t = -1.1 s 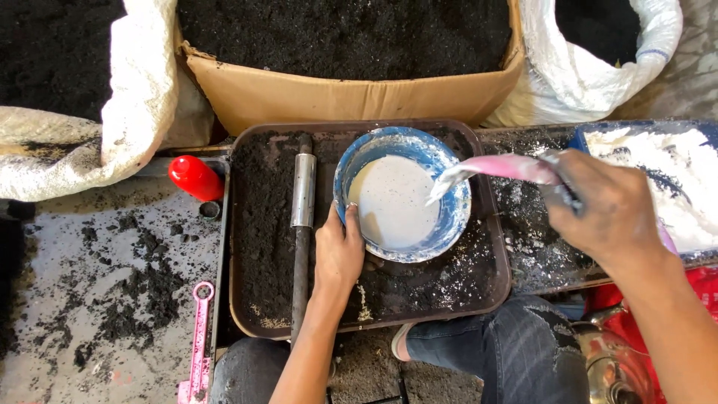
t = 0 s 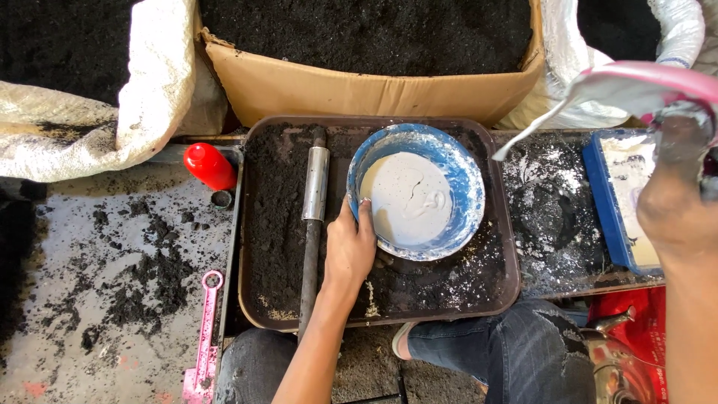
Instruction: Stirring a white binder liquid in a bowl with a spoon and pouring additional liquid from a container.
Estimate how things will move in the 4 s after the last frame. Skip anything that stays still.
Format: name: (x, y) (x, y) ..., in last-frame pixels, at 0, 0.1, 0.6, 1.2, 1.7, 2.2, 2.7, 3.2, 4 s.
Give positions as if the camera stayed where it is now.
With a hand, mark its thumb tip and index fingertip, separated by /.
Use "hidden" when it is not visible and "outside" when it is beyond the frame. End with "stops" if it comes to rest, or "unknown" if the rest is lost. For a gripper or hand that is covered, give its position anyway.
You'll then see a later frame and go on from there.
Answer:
pink plastic scoop coated in white binder: (651, 88) (648, 85) (465, 178) (400, 206) (423, 219) (523, 143) (597, 111) (622, 89) (431, 180)
left hand: (363, 204)/(365, 203) (364, 204)/(365, 198) (370, 208)/(349, 193) stops
right hand: (695, 119)/(680, 115) (680, 118)/(661, 108) (470, 191)/(480, 199) (410, 215)/(410, 211) (459, 224)/(441, 210) (560, 150)/(575, 155) (616, 123)/(635, 106) (649, 127)/(630, 110) (436, 202)/(446, 191)

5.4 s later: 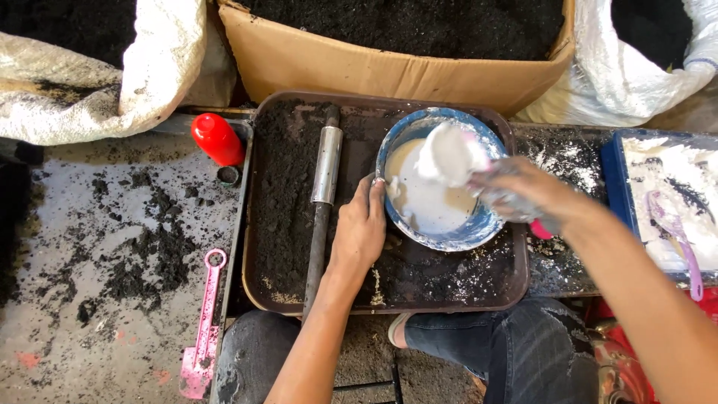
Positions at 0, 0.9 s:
pink plastic scoop coated in white binder: (469, 168) (627, 74)
left hand: (378, 181)/(378, 177) (379, 185)/(386, 193)
right hand: (481, 176)/(474, 188) (655, 98)/(641, 93)

